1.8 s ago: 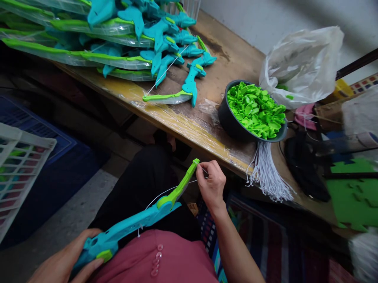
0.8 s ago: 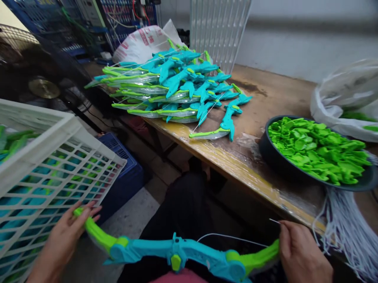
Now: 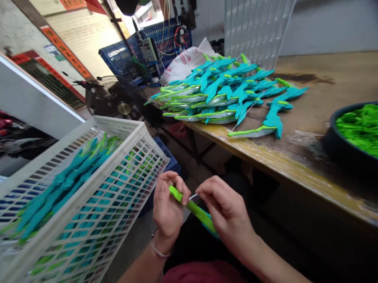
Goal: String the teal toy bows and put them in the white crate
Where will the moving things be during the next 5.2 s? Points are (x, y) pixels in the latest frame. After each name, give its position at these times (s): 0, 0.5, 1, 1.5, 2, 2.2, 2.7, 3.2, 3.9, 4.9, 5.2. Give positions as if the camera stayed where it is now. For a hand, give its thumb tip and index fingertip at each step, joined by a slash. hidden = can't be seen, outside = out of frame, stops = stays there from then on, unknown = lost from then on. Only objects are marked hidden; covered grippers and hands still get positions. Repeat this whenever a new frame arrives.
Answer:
teal and green toy bow: (207, 222) (167, 216) (168, 217) (243, 246) (237, 230) (234, 227) (246, 225) (251, 227) (245, 226) (252, 224) (249, 223)
white bowstring: (193, 197) (231, 245) (232, 245) (240, 224) (265, 211) (272, 207) (252, 199) (255, 206) (250, 204) (256, 201) (254, 204)
left hand: (166, 181)/(177, 178) (163, 201)/(169, 200) (165, 205)/(173, 202) (174, 191)/(185, 190) (179, 189)/(190, 191) (183, 187)/(193, 192) (185, 182)/(191, 190) (187, 183)/(192, 190) (186, 185)/(191, 193) (193, 186)/(194, 192) (191, 185)/(193, 192)
right hand: (203, 192)/(197, 200) (178, 214)/(171, 215) (174, 220)/(172, 222) (182, 205)/(176, 204) (200, 181)/(199, 191) (220, 161)/(216, 169) (194, 185)/(191, 187) (191, 181)/(195, 188) (190, 181)/(192, 192) (197, 182)/(195, 193) (197, 185)/(195, 190)

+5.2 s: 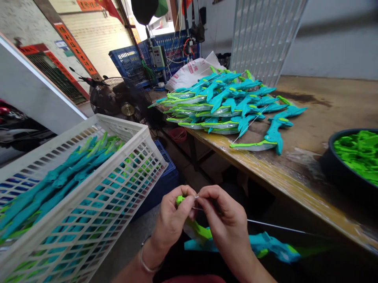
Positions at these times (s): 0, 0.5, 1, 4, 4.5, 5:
teal and green toy bow: hidden hidden hidden (35, 179) (113, 162) (209, 140)
left hand: (193, 196)/(194, 203) (196, 197)/(195, 206) (193, 197)/(196, 200) (62, 164)/(62, 167) unknown
right hand: (201, 197)/(199, 203) (200, 202)/(195, 200) (196, 203)/(191, 194) unknown

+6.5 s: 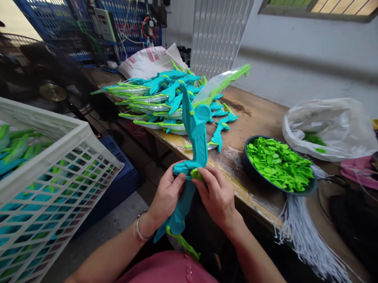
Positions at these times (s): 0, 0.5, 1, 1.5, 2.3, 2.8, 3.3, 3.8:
teal and green toy bow: (189, 167) (193, 167) (201, 178) (206, 181) (205, 186) (200, 182) (166, 165) (179, 175)
small green plastic clip: (196, 174) (204, 189) (203, 189) (209, 189) (203, 191) (198, 184) hidden hidden
left hand: (185, 171)/(187, 162) (186, 169)/(185, 156) (193, 183)/(192, 169) (196, 185)/(198, 171) (197, 187)/(196, 176) (198, 182)/(193, 179) (169, 149)/(173, 155) (172, 174)/(182, 160)
right hand: (195, 178)/(194, 171) (208, 193)/(209, 190) (207, 191)/(209, 193) (214, 190)/(215, 196) (209, 191)/(213, 183) (210, 200)/(210, 187) (271, 168)/(270, 169) (275, 165)/(271, 167)

